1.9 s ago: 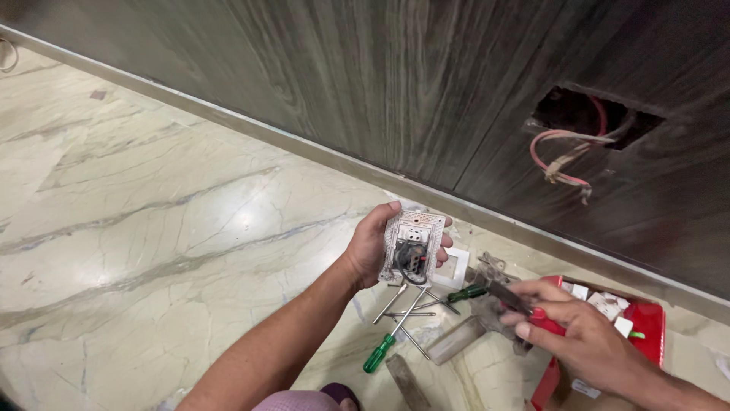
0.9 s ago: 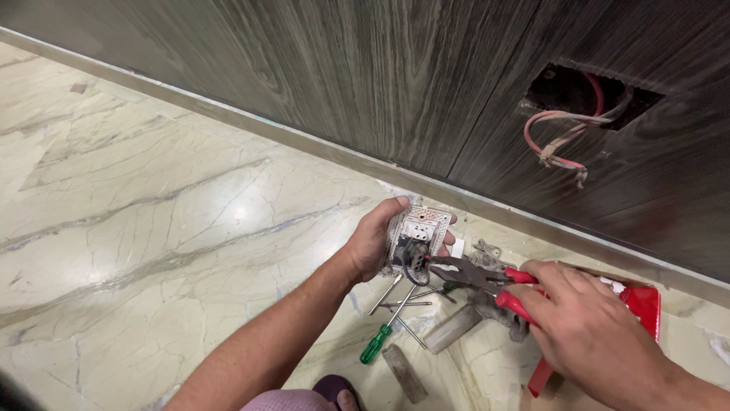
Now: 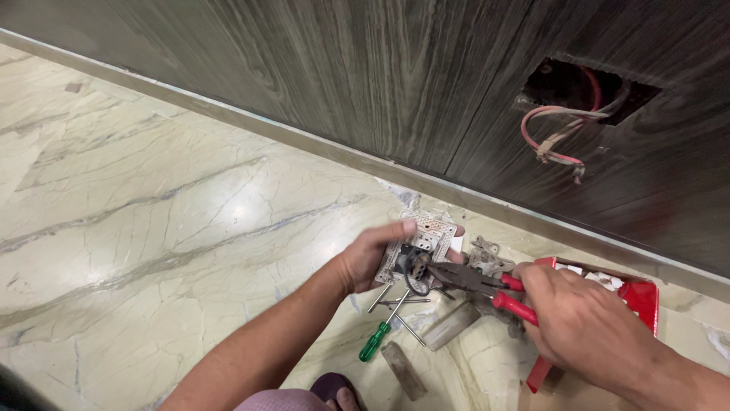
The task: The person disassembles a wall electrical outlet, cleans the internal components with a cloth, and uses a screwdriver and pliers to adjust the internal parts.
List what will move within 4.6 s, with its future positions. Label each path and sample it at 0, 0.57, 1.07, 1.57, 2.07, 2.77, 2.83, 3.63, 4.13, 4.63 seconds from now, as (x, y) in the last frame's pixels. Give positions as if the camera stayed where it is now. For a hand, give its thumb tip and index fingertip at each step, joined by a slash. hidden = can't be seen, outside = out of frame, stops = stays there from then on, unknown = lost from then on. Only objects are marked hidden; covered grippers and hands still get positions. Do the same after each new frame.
white electrical outlet module: (419, 252) (420, 263) (422, 260) (419, 263) (406, 258) (344, 236) (345, 234) (345, 238) stops
red-handled pliers: (490, 289) (496, 301) (496, 295) (497, 316) (459, 299) (377, 275) (377, 276) (373, 283) (378, 280) (371, 286)
left hand: (413, 221)/(452, 238) (415, 232)/(452, 251) (418, 227)/(454, 250) (420, 230)/(453, 256) (391, 281)/(390, 239) (344, 253)/(335, 231) (344, 254)/(336, 231) (341, 256)/(338, 233) stops
right hand: (536, 320)/(534, 286) (529, 312)/(530, 299) (536, 321)/(520, 289) (525, 352)/(513, 332) (476, 338)/(476, 331) (390, 298)/(393, 294) (388, 297)/(390, 291) (385, 305)/(386, 298) (388, 304)/(388, 299) (385, 307)/(381, 304)

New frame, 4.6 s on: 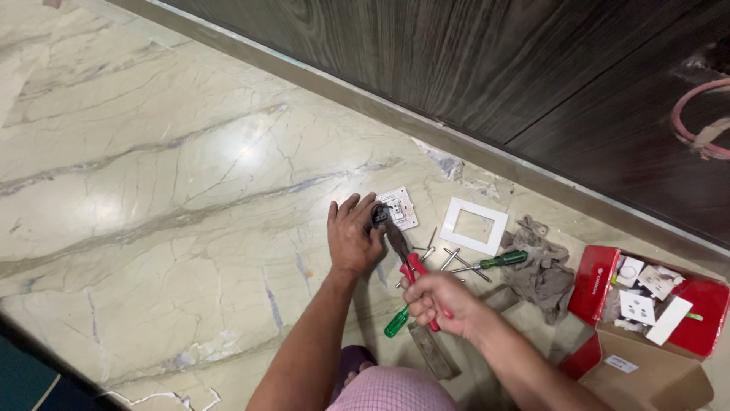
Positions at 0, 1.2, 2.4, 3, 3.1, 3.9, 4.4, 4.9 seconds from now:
red-handled pliers: (408, 261) (416, 261) (490, 222) (496, 215) (496, 214) (503, 211) stops
dark green-handled screwdriver: (485, 264) (485, 264) (485, 264) (485, 264) (485, 264) (487, 278) (461, 279) (451, 283)
left hand: (379, 231)/(379, 206) (382, 233)/(383, 206) (387, 232)/(383, 206) (386, 236)/(382, 208) (387, 237)/(381, 207) (431, 284)/(442, 269) (442, 283)/(450, 278) (441, 289)/(442, 287)
right hand: (423, 284)/(418, 280) (432, 281)/(434, 272) (495, 245)/(500, 239) (506, 244)/(510, 224) (507, 246)/(510, 224) (502, 286)/(501, 273) (468, 286)/(477, 289) (463, 289)/(479, 299)

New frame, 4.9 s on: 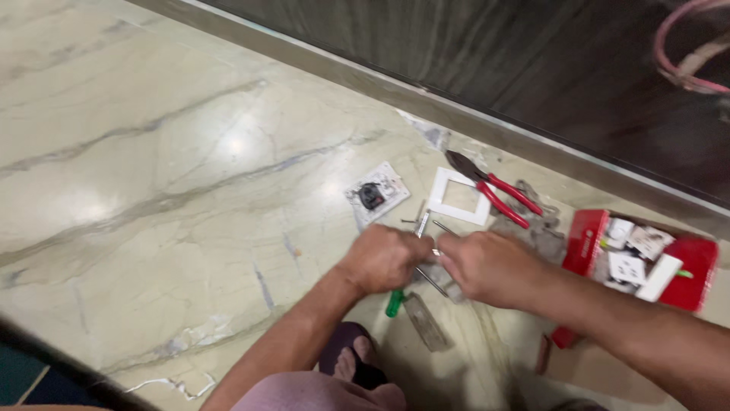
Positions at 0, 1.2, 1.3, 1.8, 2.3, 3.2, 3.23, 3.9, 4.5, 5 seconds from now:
dark green-handled screwdriver: (437, 253) (431, 266) (433, 269) (443, 204) (407, 209) (395, 204) (395, 205) (358, 176) (351, 174) (350, 181)
left hand: (422, 259)/(423, 257) (408, 274)/(409, 268) (408, 277)/(410, 270) (367, 215)/(340, 172) (371, 213)/(352, 185) (369, 209)/(357, 196) stops
right hand: (445, 258)/(462, 267) (441, 276)/(456, 274) (438, 277)/(456, 278) (452, 217)/(452, 199) (416, 220)/(414, 206) (407, 215)/(402, 206) (406, 215)/(400, 207) (348, 175)/(348, 163) (351, 185)/(333, 156) (353, 191)/(337, 164)

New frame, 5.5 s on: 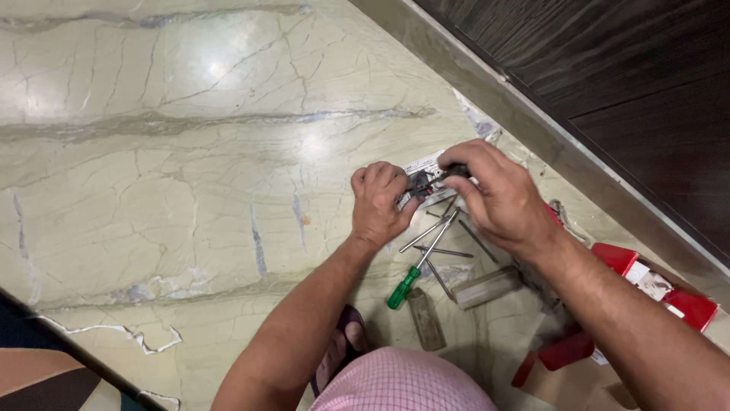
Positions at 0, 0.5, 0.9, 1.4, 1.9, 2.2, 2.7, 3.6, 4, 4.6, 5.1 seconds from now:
white electrical outlet module: (425, 182) (427, 183) (426, 184) (430, 183) (428, 182) (427, 183) (428, 182) (429, 182) (429, 184) (421, 186) (406, 199)
dark green-handled screwdriver: (448, 174) (450, 166) (443, 166) (444, 170) (454, 162) (453, 171) (451, 171) (472, 177) (469, 177) (443, 181) hidden
right hand: (445, 180)/(444, 157) (444, 173)/(447, 151) (444, 170)/(438, 158) (442, 163)/(466, 153) (444, 171)/(449, 148) (449, 178)/(441, 155) (441, 183)/(442, 160) (482, 173)/(489, 157) (475, 175)/(485, 157) (436, 179)/(438, 169) (422, 159)/(425, 185)

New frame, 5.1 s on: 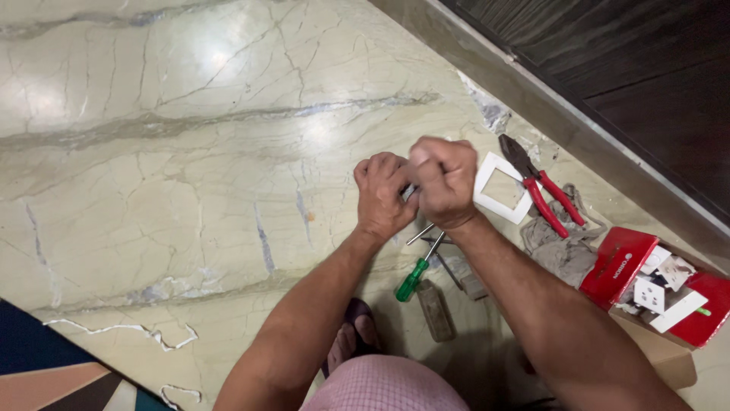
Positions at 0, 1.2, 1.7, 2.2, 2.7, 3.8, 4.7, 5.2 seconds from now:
white electrical outlet module: (408, 188) (432, 174) (427, 173) (432, 172) (431, 173) (429, 166) (453, 178) (457, 178)
dark green-handled screwdriver: hidden (443, 169) (432, 177) (450, 174) (521, 187) (540, 225) (540, 252) (542, 249)
left hand: (420, 193)/(415, 175) (423, 195)/(413, 177) (421, 195)/(414, 177) (423, 194)/(414, 173) (427, 199)/(411, 164) (431, 189)/(458, 128) (446, 196)/(485, 140) (449, 201)/(480, 160)
right hand: (423, 150)/(426, 176) (468, 156)/(457, 158) (461, 164)/(445, 159) (486, 170)/(469, 164) (525, 202)/(529, 193) (544, 241)/(531, 213) (555, 265)/(530, 237) (555, 256)/(527, 237)

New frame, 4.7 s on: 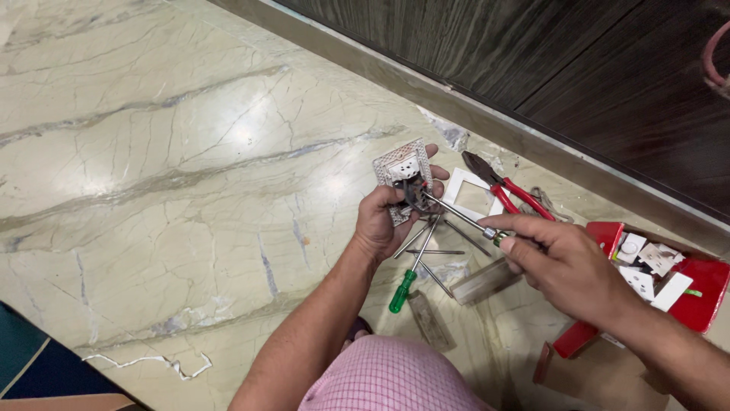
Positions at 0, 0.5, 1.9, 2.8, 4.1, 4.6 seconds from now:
white electrical outlet module: (407, 182) (418, 184) (419, 193) (422, 207) (423, 198) (422, 205)
dark green-handled screwdriver: (490, 233) (498, 233) (502, 233) (496, 247) (506, 252) (497, 246)
left hand: (399, 195)/(432, 148) (411, 203)/(438, 167) (412, 214)/(435, 174) (414, 222)/(438, 188) (415, 220)/(444, 175) (411, 220)/(442, 184)
right hand: (501, 241)/(482, 223) (507, 236)/(486, 225) (506, 246)/(513, 234) (510, 264)/(500, 232) (515, 247)/(490, 242) (514, 268)/(493, 224)

